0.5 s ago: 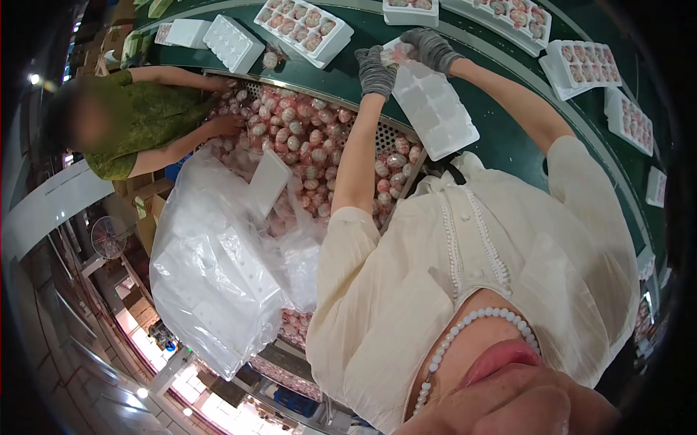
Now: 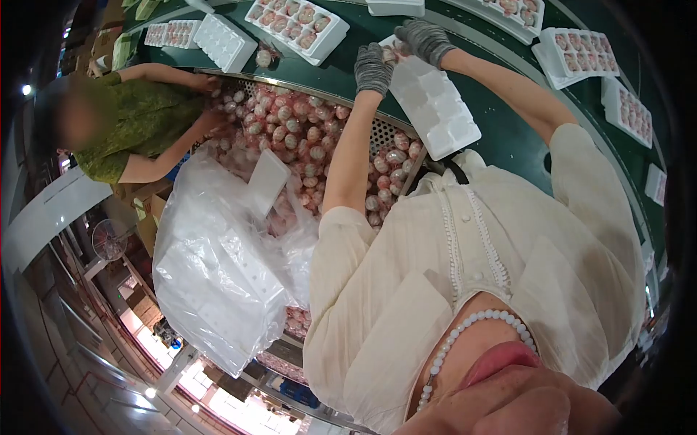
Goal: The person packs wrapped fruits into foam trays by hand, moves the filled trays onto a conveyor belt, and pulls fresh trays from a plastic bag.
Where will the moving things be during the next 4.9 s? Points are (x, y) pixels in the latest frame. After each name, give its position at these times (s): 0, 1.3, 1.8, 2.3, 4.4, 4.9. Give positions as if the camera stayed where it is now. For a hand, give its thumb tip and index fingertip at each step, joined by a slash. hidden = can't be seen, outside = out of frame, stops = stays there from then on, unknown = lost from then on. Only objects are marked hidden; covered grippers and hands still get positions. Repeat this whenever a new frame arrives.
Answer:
wrapped fruit: hidden hidden hidden (368, 168) (388, 61) (401, 77)
wrapped fruit: hidden hidden hidden (370, 148) (417, 67) (418, 66)
left hand: (392, 59)/(381, 49) (354, 101)/(345, 96) (395, 163)/(386, 148) (373, 173)/(369, 161) (399, 74)/(398, 66) (387, 66)/(388, 68)
right hand: (404, 46)/(401, 34) (387, 84)/(383, 79) (389, 149)/(388, 139) (370, 152)/(370, 141) (413, 65)/(412, 55) (413, 61)/(420, 57)

